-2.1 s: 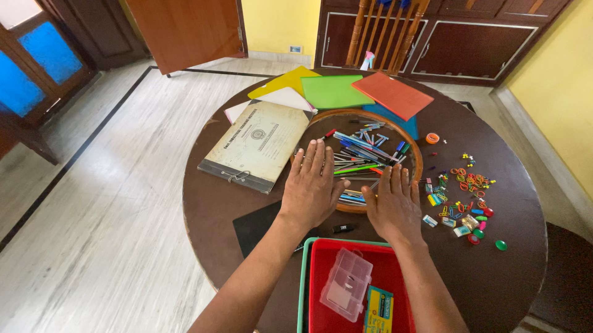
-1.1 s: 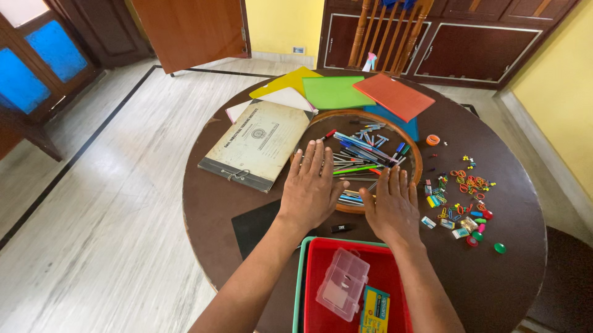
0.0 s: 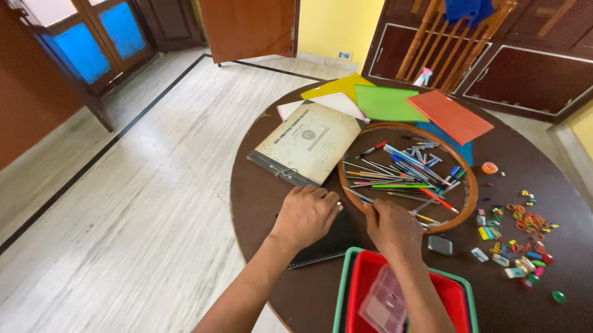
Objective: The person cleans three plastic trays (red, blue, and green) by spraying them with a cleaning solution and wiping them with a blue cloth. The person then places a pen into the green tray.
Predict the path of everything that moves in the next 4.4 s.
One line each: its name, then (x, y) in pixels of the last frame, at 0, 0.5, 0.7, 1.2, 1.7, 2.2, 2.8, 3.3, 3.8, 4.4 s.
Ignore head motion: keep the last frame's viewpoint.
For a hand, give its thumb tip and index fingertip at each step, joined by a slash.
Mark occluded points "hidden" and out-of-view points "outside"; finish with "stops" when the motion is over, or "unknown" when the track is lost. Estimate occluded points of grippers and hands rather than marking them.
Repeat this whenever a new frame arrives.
left hand: (340, 208)/(331, 205) (260, 194)/(259, 172) (247, 180)/(244, 151) (240, 124)/(242, 100) (249, 91)/(258, 71) (270, 63)/(282, 48) (304, 45)/(318, 32) (339, 38)/(354, 29) (372, 35)/(385, 28) (396, 38)/(409, 35)
right hand: (368, 205)/(377, 215) (289, 195)/(306, 179) (271, 182)/(293, 165) (256, 137)/(282, 127) (270, 110)/(294, 106) (286, 85)/(307, 85) (314, 67)/(332, 69) (345, 59)/(362, 63) (375, 54)/(391, 59) (395, 52)/(408, 58)

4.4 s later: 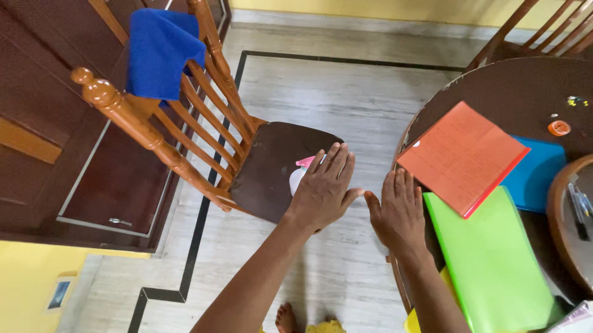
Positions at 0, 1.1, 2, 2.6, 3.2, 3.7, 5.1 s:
white spray bottle with pink trigger: (301, 176) (335, 133) (338, 119) (332, 114) (309, 110) (288, 119) (280, 107)
blue cloth: (162, 53) (162, 53) (162, 53) (162, 53) (162, 53) (162, 53) (293, 68)
left hand: (363, 191)/(350, 155) (336, 138)/(336, 130) (347, 114)/(338, 111) (340, 104)/(327, 80) (321, 103)/(295, 74) (296, 106)/(274, 85) (291, 92)/(274, 71)
right hand: (366, 193)/(394, 172) (343, 139)/(358, 123) (334, 119)/(358, 98) (323, 119)/(330, 86) (324, 126)/(306, 95) (291, 70)/(300, 53) (291, 30)/(293, 24)

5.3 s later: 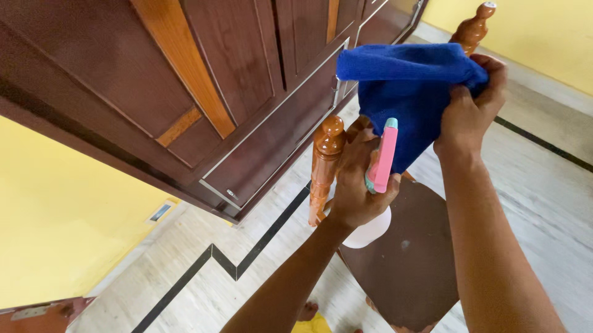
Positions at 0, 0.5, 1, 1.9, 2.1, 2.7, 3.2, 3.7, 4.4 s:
white spray bottle with pink trigger: (372, 199) (423, 194) (507, 213) (586, 261) outside outside outside outside outside
blue cloth: (408, 97) (478, 177) (549, 258) (563, 301) (568, 304) outside outside outside outside
left hand: (395, 176)/(383, 155) (463, 186)/(452, 144) (562, 215)/(573, 173) outside outside outside outside outside outside
right hand: (454, 88)/(469, 70) (556, 150)/(552, 150) outside outside outside outside outside outside outside

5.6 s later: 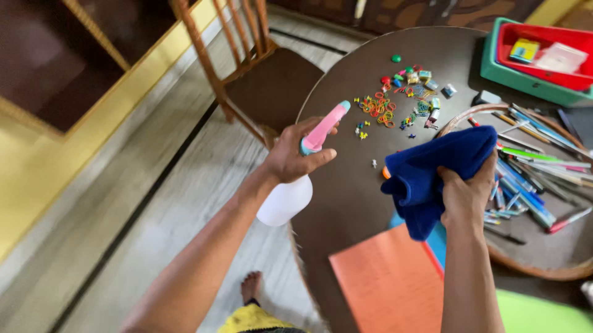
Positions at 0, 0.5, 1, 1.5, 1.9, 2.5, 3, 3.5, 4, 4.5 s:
white spray bottle with pink trigger: (296, 171) (310, 99) (290, 33) (318, 7) outside outside outside outside outside outside
blue cloth: (431, 178) (405, 113) (354, 24) (367, 4) outside outside outside outside outside (442, 9)
left hand: (335, 155)/(336, 126) (339, 74)/(348, 48) (307, 5)/outside outside outside outside outside outside outside outside
right hand: (440, 168)/(485, 136) (418, 110)/(466, 79) (367, 28)/outside (384, 13)/outside (407, 9)/outside (444, 11)/outside outside (459, 3)/outside (452, 6)/(485, 2) (445, 29)/(469, 36)

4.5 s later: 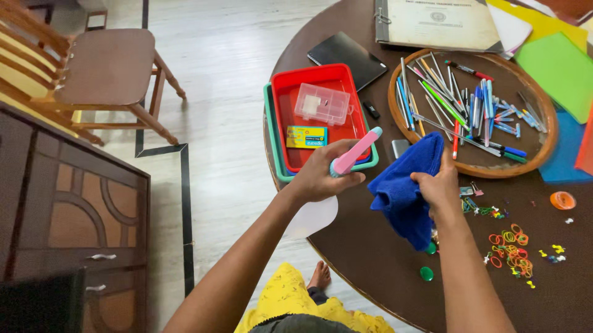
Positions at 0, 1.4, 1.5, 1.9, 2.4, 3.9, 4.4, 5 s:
white spray bottle with pink trigger: (322, 188) (334, 178) (334, 179) (339, 178) (338, 187) (343, 192) stops
blue cloth: (408, 190) (408, 191) (400, 198) (391, 204) (398, 196) (392, 204) stops
small yellow and teal box: (307, 137) (307, 137) (307, 137) (307, 137) (307, 137) (363, 132) (403, 129) (369, 116)
clear plastic compartment box: (322, 104) (322, 104) (322, 104) (322, 104) (322, 104) (322, 104) (331, 98) (320, 90)
left hand: (362, 180)/(363, 145) (347, 186)/(370, 145) (347, 185)/(370, 144) (354, 185)/(379, 150) (332, 197)/(380, 157) (353, 145)/(367, 115) (338, 124)/(356, 84) (319, 118)/(335, 82)
right hand: (411, 176)/(434, 141) (397, 192)/(431, 167) (396, 188)/(420, 161) (381, 193)/(407, 165) (364, 176)/(393, 166) (371, 135)/(375, 124) (412, 136)/(431, 132) (369, 129)/(382, 126)

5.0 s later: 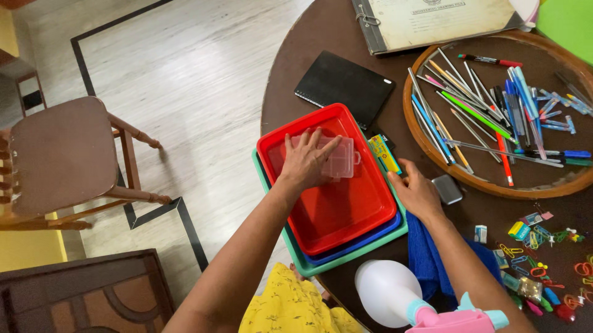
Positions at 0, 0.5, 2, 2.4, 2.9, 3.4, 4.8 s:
white spray bottle with pink trigger: (403, 301) (403, 301) (403, 301) (403, 301) (403, 301) (421, 302) (392, 292)
small yellow and teal box: (385, 155) (396, 169) stops
clear plastic compartment box: (326, 156) (382, 166) (482, 226) stops
red plastic tray: (327, 179) (327, 179) (332, 181) (335, 177) (336, 172) (334, 179) (559, 164)
left hand: (331, 184)/(338, 135) (364, 196)/(373, 137) (385, 233)/(384, 226) (393, 232)/(392, 223) (400, 286)/(402, 235) outside/(479, 294) (449, 170)/(449, 138)
right hand: (392, 176)/(402, 163) (404, 173)/(400, 161) (438, 200)/(436, 191) (401, 200)/(400, 197) (402, 198)/(404, 197) (393, 212)/(398, 196) outside

